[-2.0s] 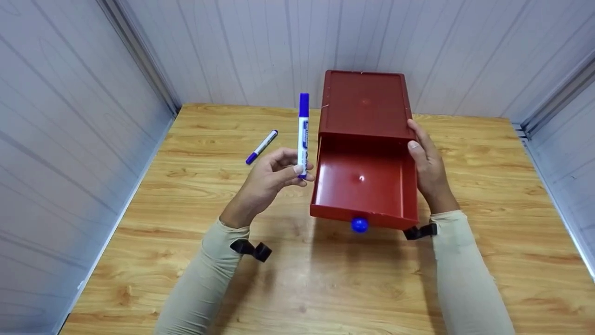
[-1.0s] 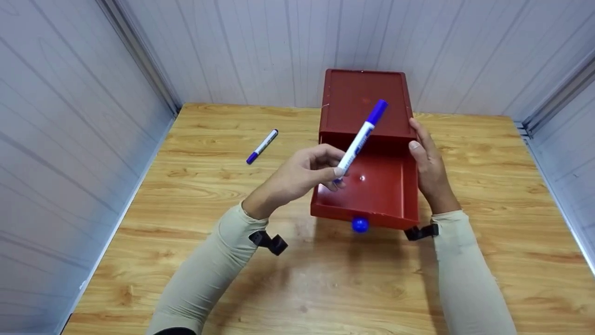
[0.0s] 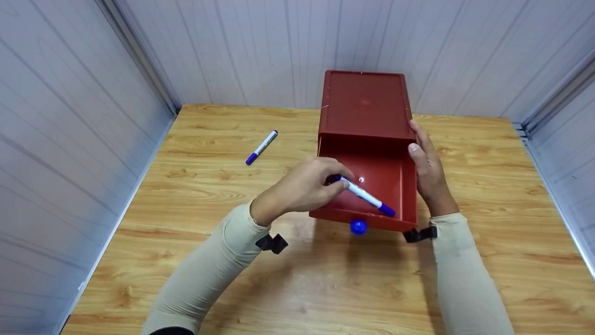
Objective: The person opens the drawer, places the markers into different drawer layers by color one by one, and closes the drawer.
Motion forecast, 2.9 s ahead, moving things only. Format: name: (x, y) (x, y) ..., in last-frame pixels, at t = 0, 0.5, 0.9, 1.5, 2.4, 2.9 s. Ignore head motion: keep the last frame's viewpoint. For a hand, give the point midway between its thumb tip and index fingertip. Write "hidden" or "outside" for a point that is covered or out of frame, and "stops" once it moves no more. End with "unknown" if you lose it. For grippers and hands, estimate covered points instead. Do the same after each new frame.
white marker with blue cap: (365, 195) (367, 200) (369, 204) (368, 207) stops
left hand: (348, 182) (350, 188) (349, 194) (350, 194) (326, 166) (290, 151)

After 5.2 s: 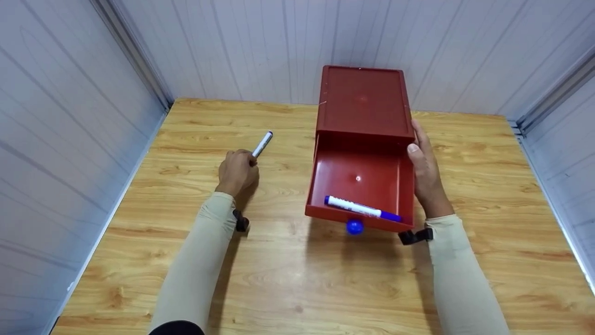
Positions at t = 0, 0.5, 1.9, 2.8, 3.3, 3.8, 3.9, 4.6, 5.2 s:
white marker with blue cap: (258, 150) (260, 159) (264, 156) (278, 159) (289, 161) (289, 157) (289, 157) (295, 148) (304, 142)
left hand: (252, 162) (251, 164) (261, 164) (272, 170) (286, 172) (285, 167) (286, 167) (291, 160) (299, 155)

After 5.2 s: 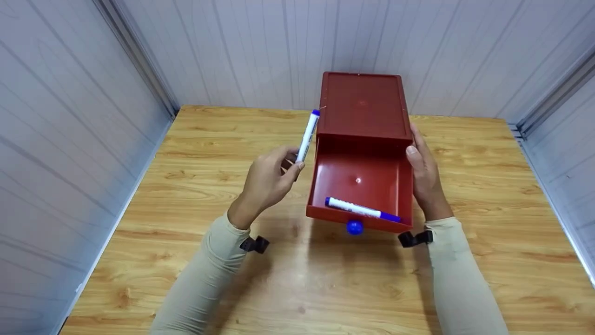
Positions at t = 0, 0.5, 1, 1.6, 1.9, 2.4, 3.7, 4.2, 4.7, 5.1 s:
white marker with blue cap: (305, 145) (316, 137) (331, 139) (354, 157) (362, 163) (364, 178) (358, 191) (359, 203) stops
left hand: (300, 157) (310, 149) (320, 150) (339, 165) (345, 172) (342, 183) (347, 182) (349, 182) (345, 195) (340, 205)

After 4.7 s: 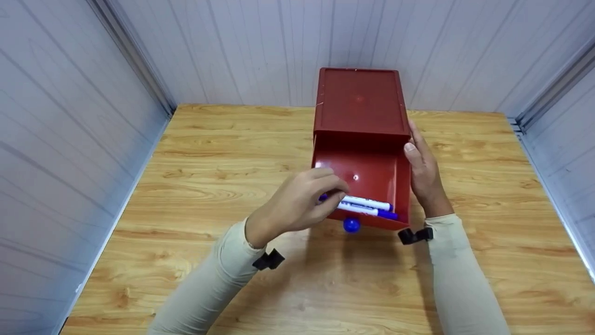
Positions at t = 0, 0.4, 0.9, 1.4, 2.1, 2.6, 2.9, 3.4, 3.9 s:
left hand: (343, 193) (338, 203) (323, 203) (322, 213) (344, 223) (349, 224) (353, 225) (355, 221) (356, 218)

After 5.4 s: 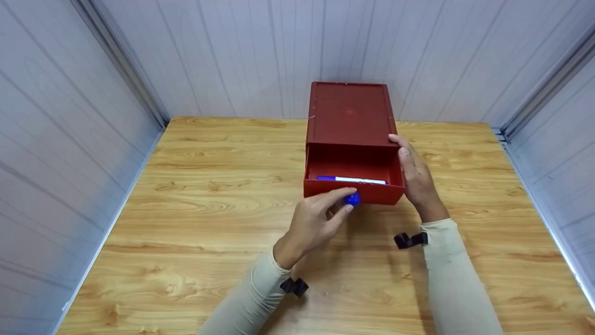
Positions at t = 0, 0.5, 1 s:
left hand: (350, 197) (348, 179) (347, 169)

